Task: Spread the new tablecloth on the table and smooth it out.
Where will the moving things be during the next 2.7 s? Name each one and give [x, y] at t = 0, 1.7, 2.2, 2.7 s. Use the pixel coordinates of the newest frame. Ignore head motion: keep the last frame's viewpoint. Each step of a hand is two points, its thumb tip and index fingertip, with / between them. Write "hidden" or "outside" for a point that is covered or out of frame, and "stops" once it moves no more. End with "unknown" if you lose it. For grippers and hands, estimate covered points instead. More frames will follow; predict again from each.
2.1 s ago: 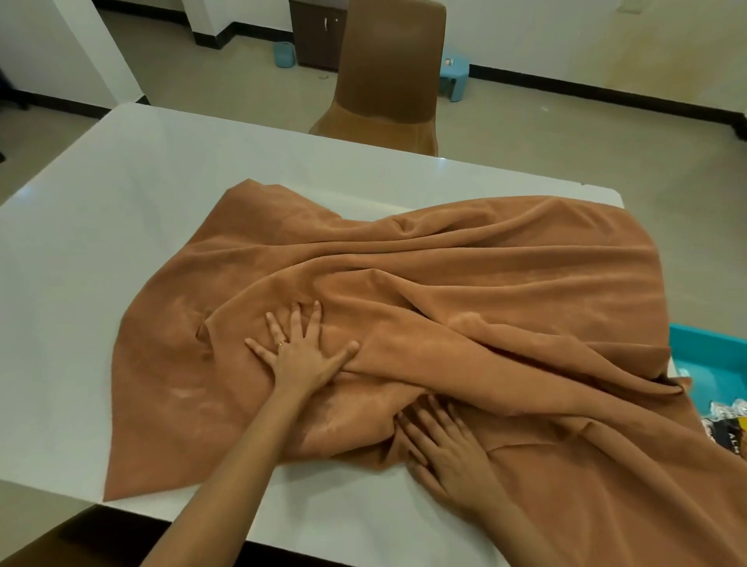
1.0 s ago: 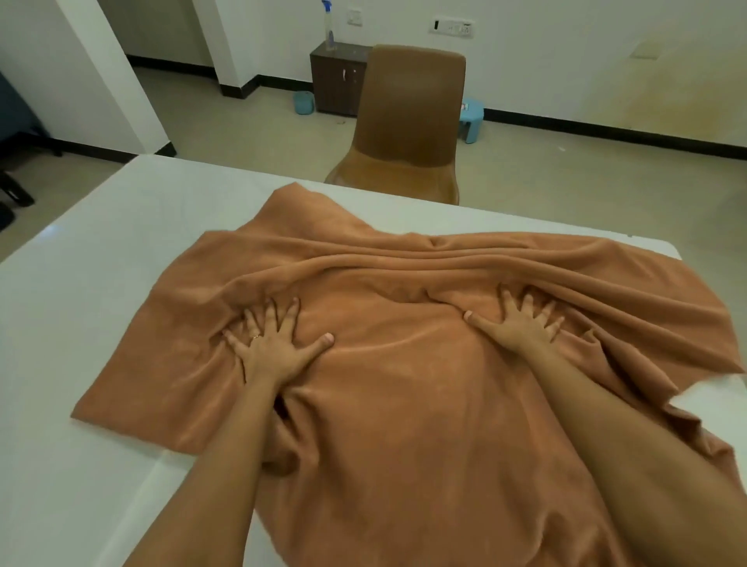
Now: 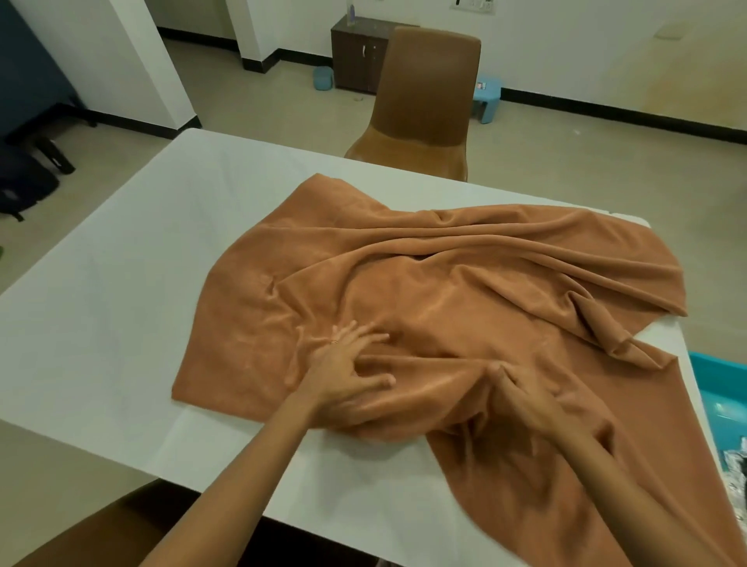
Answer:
orange-brown tablecloth: [438, 327] [442, 308] [430, 345] [418, 384]
left hand: [398, 389]/[392, 340] [310, 292]/[329, 286] unknown
right hand: [489, 352]/[473, 373] [507, 426]/[497, 389] unknown

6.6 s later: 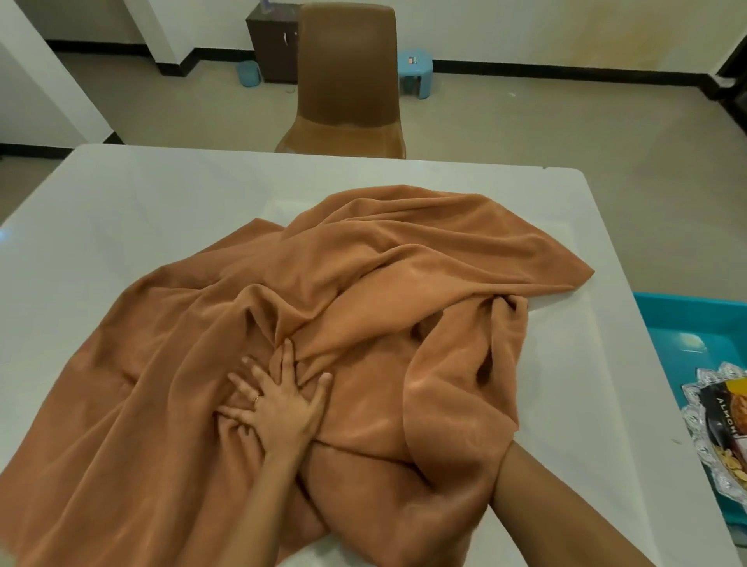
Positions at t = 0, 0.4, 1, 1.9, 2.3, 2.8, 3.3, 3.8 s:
orange-brown tablecloth: hidden hidden [271, 377] [308, 366] [314, 383] [337, 396] [341, 400] [358, 382]

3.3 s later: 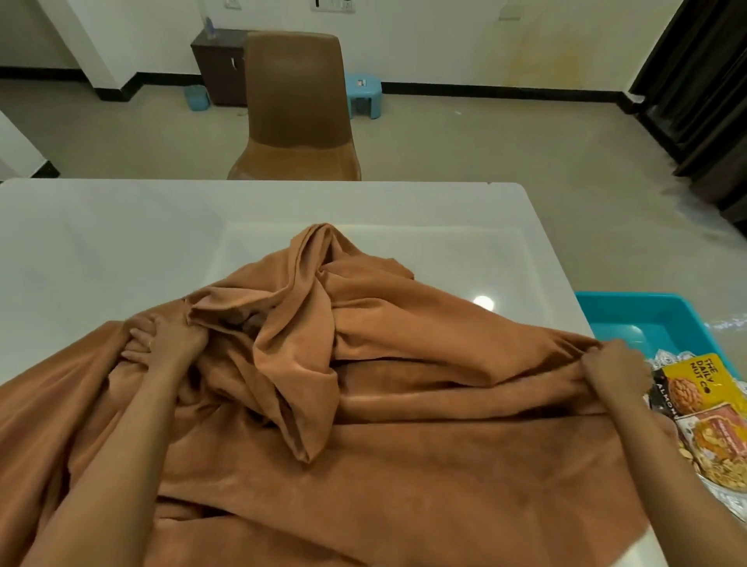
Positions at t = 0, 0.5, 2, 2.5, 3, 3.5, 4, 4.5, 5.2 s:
orange-brown tablecloth: [309, 427] [327, 406] [343, 337] [341, 325] [350, 319] [328, 315] [335, 313] [348, 324] [342, 338]
left hand: [203, 320]/[172, 315] [263, 319]/[239, 298] [218, 263]/[187, 280] [302, 246]/[293, 224] [258, 273]/[246, 267] [229, 247]/[209, 230] [270, 284]/[247, 261] unknown
right hand: [599, 353]/[610, 353] [415, 334]/[414, 302] [429, 270]/[452, 251] [398, 260]/[397, 238] [420, 225]/[422, 210] [344, 283]/[368, 262] [449, 269]/[467, 249] [482, 281]/[481, 282] [408, 315]/[406, 286]

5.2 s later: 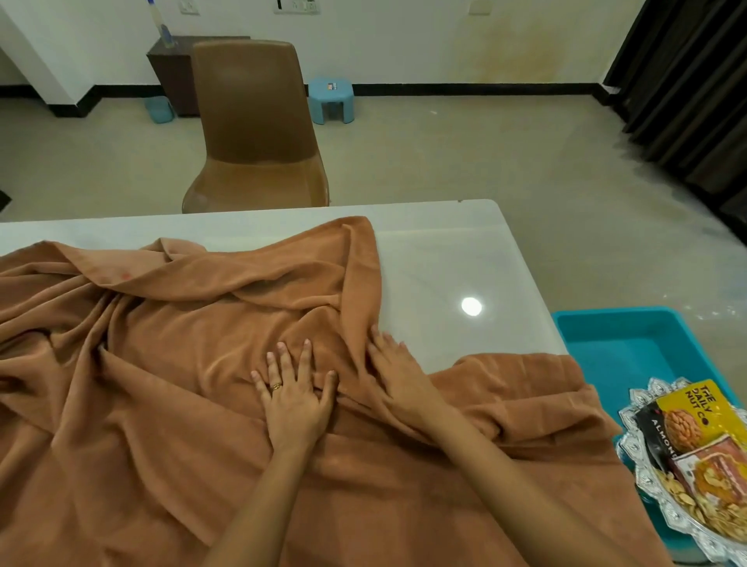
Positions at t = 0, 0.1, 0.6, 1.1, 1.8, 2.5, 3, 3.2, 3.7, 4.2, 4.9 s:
orange-brown tablecloth: [292, 409] [291, 410] [292, 405] [288, 414] [304, 414] [289, 412] [287, 417] [282, 418] [290, 416] [286, 416] [285, 426]
left hand: [333, 374]/[306, 344] [330, 376]/[304, 346] [326, 389]/[301, 352] [328, 388]/[305, 350] [303, 403]/[271, 363] [310, 410]/[294, 375] [298, 406]/[291, 417] [308, 416]/[310, 393] [306, 412]/[290, 377] [303, 404]/[289, 371] [313, 413]/[302, 386]
right hand: [367, 376]/[365, 338] [367, 390]/[357, 356] [422, 352]/[434, 319] [444, 358]/[429, 331] [361, 451]/[361, 412] [413, 389]/[426, 332] [422, 351]/[439, 314] [384, 388]/[390, 341] [434, 327]/[456, 299] [391, 348]/[388, 322] [355, 368]/[354, 337]

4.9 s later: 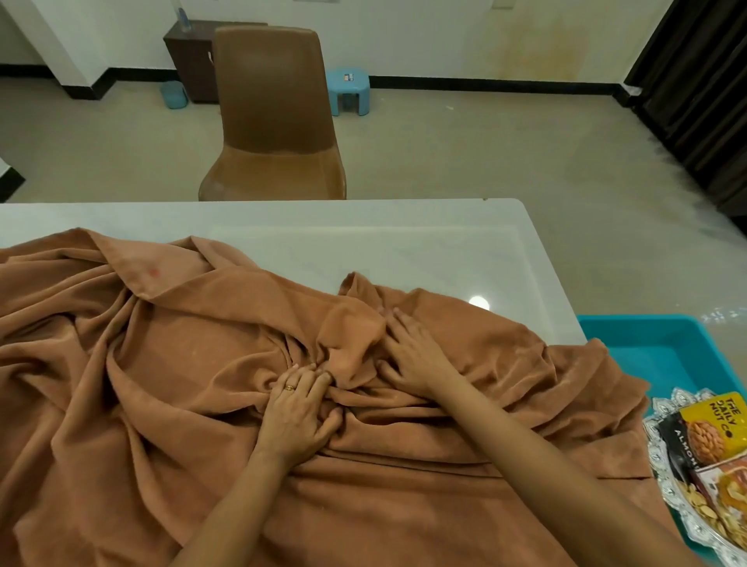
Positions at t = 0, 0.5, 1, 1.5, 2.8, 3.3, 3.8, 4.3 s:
orange-brown tablecloth: [309, 421] [305, 419] [298, 418] [301, 419] [318, 388] [320, 384] [305, 383] [299, 401]
left hand: [337, 408]/[325, 381] [321, 388]/[295, 372] [329, 394]/[320, 350] [331, 391]/[312, 358] [311, 349]/[291, 317] [447, 377]/[411, 330] [375, 366]/[380, 309] [408, 412]/[383, 371]
right hand: [379, 365]/[378, 334] [368, 341]/[402, 312] [401, 328]/[419, 317] [362, 421]/[341, 403] [423, 340]/[419, 318] [525, 354]/[541, 322] [455, 469]/[488, 436] [482, 438]/[480, 428]

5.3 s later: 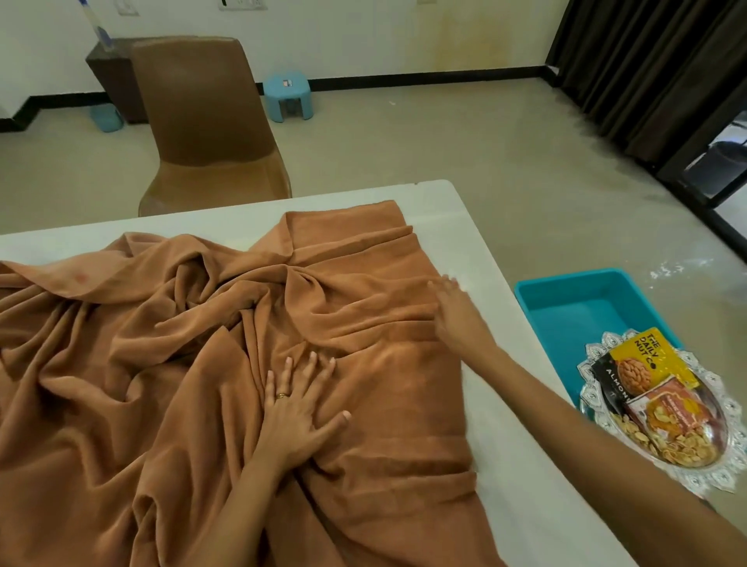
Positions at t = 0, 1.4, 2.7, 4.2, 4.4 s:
orange-brown tablecloth: [239, 392] [311, 285] [259, 430] [172, 524] [112, 528]
left hand: [347, 412]/[329, 358] [318, 300]/[285, 266] [394, 566]/[332, 526] outside outside
right hand: [431, 304]/[430, 280] [400, 286]/[421, 257] [528, 499]/[530, 434] outside/[136, 554] outside

